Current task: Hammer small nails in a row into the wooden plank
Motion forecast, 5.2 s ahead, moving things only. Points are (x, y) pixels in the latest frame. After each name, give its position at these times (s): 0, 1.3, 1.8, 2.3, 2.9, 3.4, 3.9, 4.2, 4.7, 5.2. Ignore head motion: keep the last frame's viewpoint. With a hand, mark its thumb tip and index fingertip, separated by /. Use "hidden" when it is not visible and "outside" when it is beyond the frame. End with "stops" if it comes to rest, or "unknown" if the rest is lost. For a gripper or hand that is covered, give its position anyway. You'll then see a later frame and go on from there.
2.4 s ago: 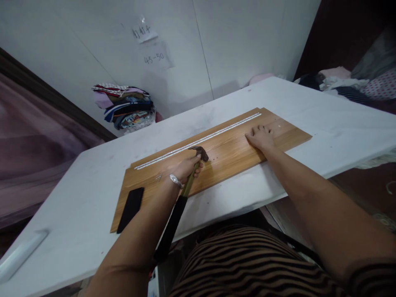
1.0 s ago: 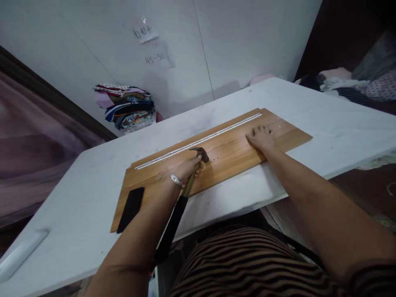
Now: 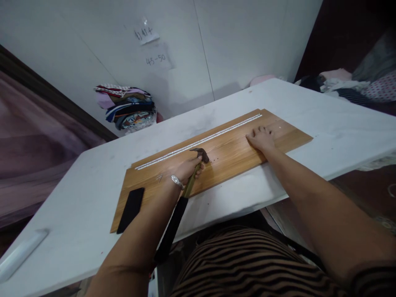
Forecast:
claw hammer with yellow and black handle: (186, 192) (186, 192) (186, 192) (187, 193) (216, 174) (240, 171) (244, 176) (242, 179) (238, 179) (246, 168)
left hand: (203, 156)/(202, 162) (203, 155)/(203, 162) (203, 154)/(202, 161) (202, 154)/(203, 161) (201, 139)/(205, 142) (221, 148)/(218, 150) (199, 163)/(202, 166) (176, 169)/(179, 169) (153, 181)/(156, 181) (163, 182)/(166, 181)
right hand: (248, 134)/(253, 133) (249, 134)/(254, 135) (249, 135)/(254, 134) (249, 134)/(254, 135) (227, 150)/(225, 150) (221, 167)/(219, 155) (224, 163)/(223, 160) (222, 172)/(229, 175) (221, 173)/(233, 178) (228, 158)/(233, 160)

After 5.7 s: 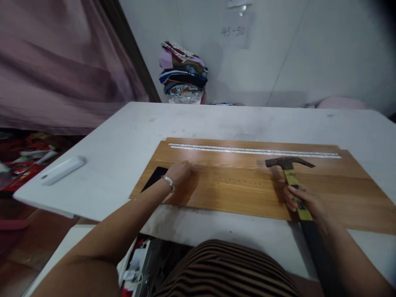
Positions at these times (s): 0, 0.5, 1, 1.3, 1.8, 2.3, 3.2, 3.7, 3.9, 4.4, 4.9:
claw hammer with yellow and black handle: (303, 214) (306, 213) (308, 214) (307, 214) (307, 213) (306, 213) (303, 215) (308, 241) (303, 243) stops
small metal nail: (191, 167) (190, 166) (238, 175) (246, 176) (246, 177) (247, 178) (240, 177) stops
left hand: (188, 169)/(189, 172) (187, 174)/(188, 176) (238, 177)/(238, 179) (246, 176)/(247, 179) (246, 176)/(247, 179) (246, 177)/(248, 180) (224, 167)/(224, 166) (209, 164)/(209, 162) (211, 165)/(209, 160) stops
right hand: (287, 188)/(282, 183) (294, 184)/(284, 178) (293, 185)/(284, 179) (292, 185)/(284, 179) (293, 186)/(285, 179) (292, 185)/(284, 179) (289, 191)/(282, 181) (278, 209)/(282, 201) (273, 210)/(273, 198) (271, 210)/(266, 192) (271, 208)/(267, 190)

